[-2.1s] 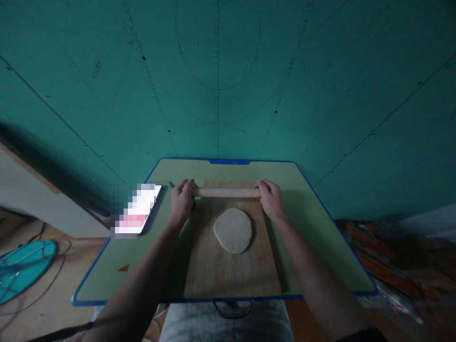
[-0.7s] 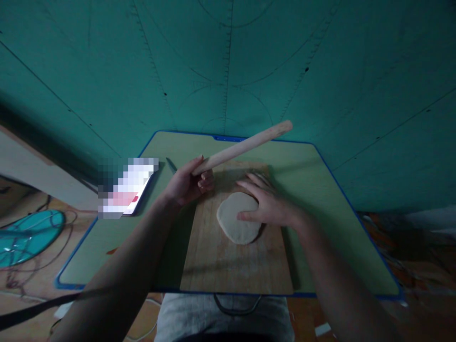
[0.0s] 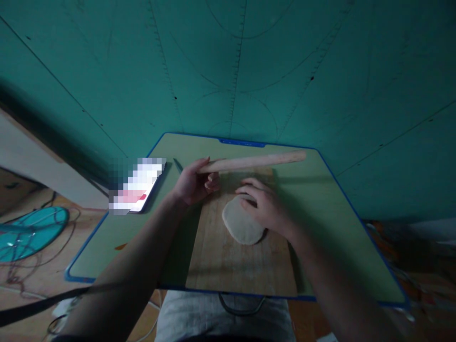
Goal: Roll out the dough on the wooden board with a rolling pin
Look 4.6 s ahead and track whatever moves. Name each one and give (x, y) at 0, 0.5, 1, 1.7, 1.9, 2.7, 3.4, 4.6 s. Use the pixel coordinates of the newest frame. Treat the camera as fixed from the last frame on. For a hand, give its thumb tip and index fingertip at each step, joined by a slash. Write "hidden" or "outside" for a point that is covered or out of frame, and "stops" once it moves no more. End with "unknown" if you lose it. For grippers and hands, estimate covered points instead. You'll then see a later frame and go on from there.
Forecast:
wooden rolling pin: (248, 161) (247, 162) (246, 163) (245, 164) (245, 164) (245, 164) (242, 163) (235, 165)
left hand: (212, 156)/(224, 163) (213, 156)/(224, 162) (215, 157)/(225, 163) (215, 157)/(225, 164) (215, 158)/(225, 162) (215, 159)/(225, 163) (215, 159)/(214, 171) (207, 159)/(216, 162)
right hand: (242, 199)/(234, 195) (234, 209)/(229, 205) (236, 203)/(233, 203) (237, 204)/(234, 203) (239, 201)/(232, 198) (253, 196)/(259, 187) (261, 197)/(267, 189) (285, 173)/(290, 175)

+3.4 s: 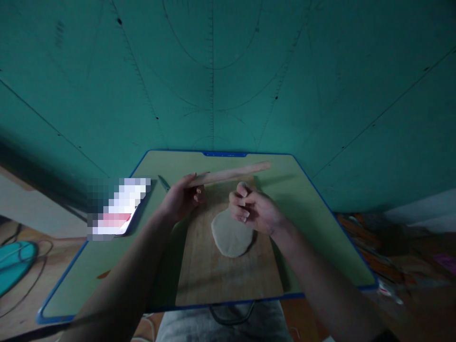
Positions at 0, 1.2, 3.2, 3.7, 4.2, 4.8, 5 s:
wooden rolling pin: (225, 175) (219, 177) hidden (223, 188) (223, 190) (225, 210) (225, 210)
left hand: (199, 174)/(198, 185) (192, 174)/(201, 175) unknown
right hand: (242, 205)/(248, 197) (263, 180)/(267, 182) unknown

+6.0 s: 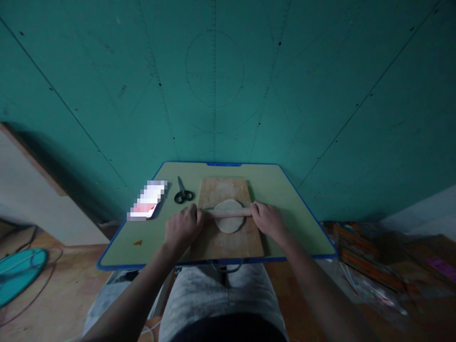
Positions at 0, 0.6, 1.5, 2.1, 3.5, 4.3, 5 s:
wooden rolling pin: (225, 213) (226, 218) (225, 219) (226, 193) (222, 201) (223, 195) (226, 198)
left hand: (198, 211)/(195, 216) (197, 218)/(194, 223) (197, 209)/(195, 220) (203, 184)/(198, 196) (202, 196)/(201, 202) (214, 198)/(212, 199) (218, 201)/(218, 200)
right hand: (252, 206)/(252, 212) (253, 215)/(255, 218) (253, 216)/(255, 225) (254, 186)/(253, 190) (246, 191)/(248, 197) (227, 208)/(232, 206) (231, 208)/(230, 206)

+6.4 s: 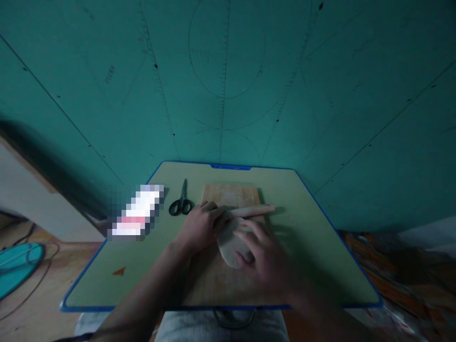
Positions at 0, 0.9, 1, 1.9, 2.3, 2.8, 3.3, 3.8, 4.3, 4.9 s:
wooden rolling pin: (235, 213) (234, 213) (234, 214) (229, 207) (235, 212) (236, 213) (236, 215) (236, 214) (236, 216) (226, 204)
left hand: (224, 217)/(225, 217) (228, 219)/(228, 221) (228, 219)/(229, 218) (220, 212)/(222, 210) (223, 217)/(224, 216) (223, 219)/(225, 217) (222, 220)/(225, 217) (224, 218)/(226, 217) (225, 220)/(226, 222) (216, 210)/(218, 209)
right hand: (235, 251)/(232, 235) (231, 261)/(221, 249) (232, 263)/(222, 250) (224, 230)/(228, 222) (230, 228)/(230, 223) (232, 251)/(230, 228) (228, 253)/(228, 232) (227, 265)/(218, 244) (227, 258)/(216, 240) (231, 240)/(223, 230)

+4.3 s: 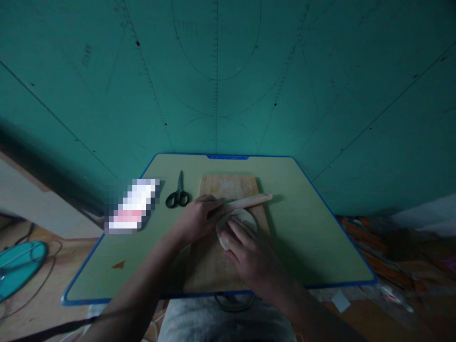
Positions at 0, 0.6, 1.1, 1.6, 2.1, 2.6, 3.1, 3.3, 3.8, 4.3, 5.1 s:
wooden rolling pin: (235, 205) (224, 195) (229, 200) (237, 207) (240, 207) (240, 206) (238, 206) (238, 206) (238, 205) (237, 204) (222, 194)
flat round dough: (236, 230) (236, 232) (237, 234) (244, 231) (245, 231) (245, 231) stops
left hand: (223, 210)/(225, 212) (214, 200)/(217, 200) (219, 206)/(220, 206) (227, 211)/(228, 210) (228, 214)/(231, 217) (227, 213)/(231, 213) (227, 211)/(231, 212) (228, 212)/(232, 212) (229, 211)/(233, 211) (229, 212)/(232, 211) (208, 205)/(209, 204)
right hand: (227, 247)/(216, 230) (230, 229)/(223, 220) (229, 218)/(227, 218) (242, 233)/(238, 223) (240, 248)/(233, 226) (235, 246)/(235, 217) (233, 246)/(233, 219) (233, 247)/(232, 220) (236, 246)/(233, 221) (235, 248)/(233, 221) (269, 212)/(263, 201)

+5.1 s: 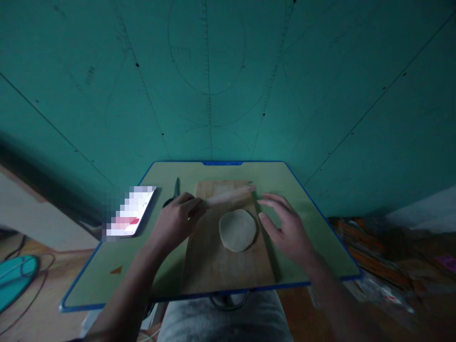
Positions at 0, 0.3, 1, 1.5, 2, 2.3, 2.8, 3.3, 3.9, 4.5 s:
wooden rolling pin: (217, 199) (225, 225) (223, 209) (224, 214) (226, 220) (226, 211) (226, 221) (227, 235) (237, 247) hidden
flat round dough: (237, 230) (237, 230) (237, 231) (238, 231) (238, 231) (238, 230) (237, 232) (237, 227) (238, 228) (227, 226)
left hand: (204, 210)/(205, 209) (216, 232)/(216, 231) (205, 200)/(204, 194) (207, 212)/(206, 198) (220, 229)/(207, 208) (217, 206)/(205, 193) (221, 231)/(211, 207) (217, 260)/(216, 232) (235, 281)/(232, 245) (221, 287)/(244, 255)
right hand: (261, 214)/(255, 204) (254, 204)/(249, 197) (239, 187)/(240, 177) (245, 197)/(244, 185) (246, 210)/(245, 197) (240, 194)/(241, 183) (244, 212)/(246, 196) (249, 240)/(251, 214) (254, 231)/(246, 220) (202, 211)/(199, 206)

